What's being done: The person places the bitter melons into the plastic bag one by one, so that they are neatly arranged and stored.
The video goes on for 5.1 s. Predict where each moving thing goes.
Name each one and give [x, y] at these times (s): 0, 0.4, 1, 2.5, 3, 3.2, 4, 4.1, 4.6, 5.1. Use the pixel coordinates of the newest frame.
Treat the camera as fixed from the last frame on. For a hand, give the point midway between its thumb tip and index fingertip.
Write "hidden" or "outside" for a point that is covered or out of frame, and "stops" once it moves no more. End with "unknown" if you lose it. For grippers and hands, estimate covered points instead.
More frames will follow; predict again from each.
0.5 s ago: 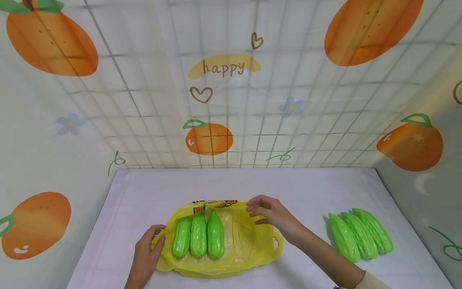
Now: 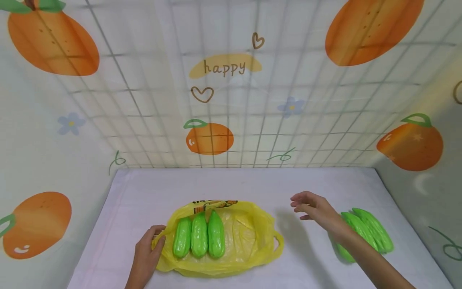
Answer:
green bitter melon: [344, 246] [344, 246] [344, 246] [338, 240] [332, 238] [329, 236] [313, 226] [311, 224] [299, 219] [287, 216]
right hand: [304, 200] [338, 207] [343, 211] [336, 216] [334, 213] [332, 212] [319, 203] [318, 201] [308, 197] [296, 195]

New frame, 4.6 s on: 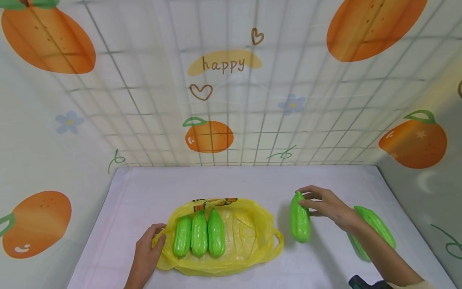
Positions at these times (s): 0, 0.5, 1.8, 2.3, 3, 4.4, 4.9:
green bitter melon: [300, 218] [287, 216] [251, 224] [240, 230] [233, 236] [233, 234] [234, 239]
right hand: [308, 196] [297, 193] [260, 200] [249, 207] [243, 213] [246, 215] [246, 219]

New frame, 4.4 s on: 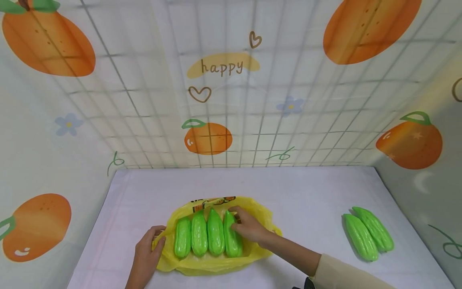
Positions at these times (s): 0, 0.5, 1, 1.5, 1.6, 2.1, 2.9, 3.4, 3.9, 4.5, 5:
right hand: [245, 216] [245, 220] [249, 214] [266, 202] [273, 200] [303, 201] [355, 208] [357, 214] [357, 217] [356, 214] [353, 211]

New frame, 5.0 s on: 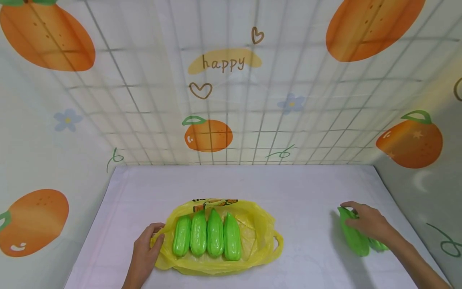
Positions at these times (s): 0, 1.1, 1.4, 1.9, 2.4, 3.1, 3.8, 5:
green bitter melon: [354, 233] [331, 223] [322, 222] [304, 220] [283, 219] [260, 225] [249, 233] [248, 233]
right hand: [352, 210] [335, 202] [326, 202] [309, 200] [289, 198] [267, 204] [257, 213] [260, 215]

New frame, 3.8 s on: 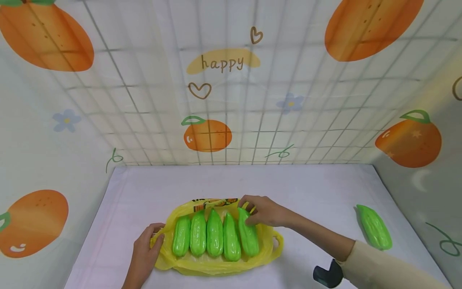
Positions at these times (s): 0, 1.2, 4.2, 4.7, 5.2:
green bitter melon: [375, 227] [375, 227] [376, 228] [364, 223] [351, 219]
right hand: [256, 213] [260, 215] [374, 208] unknown

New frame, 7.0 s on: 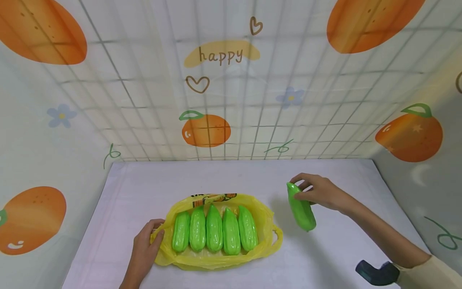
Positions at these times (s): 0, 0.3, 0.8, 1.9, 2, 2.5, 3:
green bitter melon: [301, 207] [293, 208] [276, 212] [245, 227] [244, 227] [240, 229] [240, 229]
right hand: [303, 189] [296, 190] [282, 192] [254, 206] stops

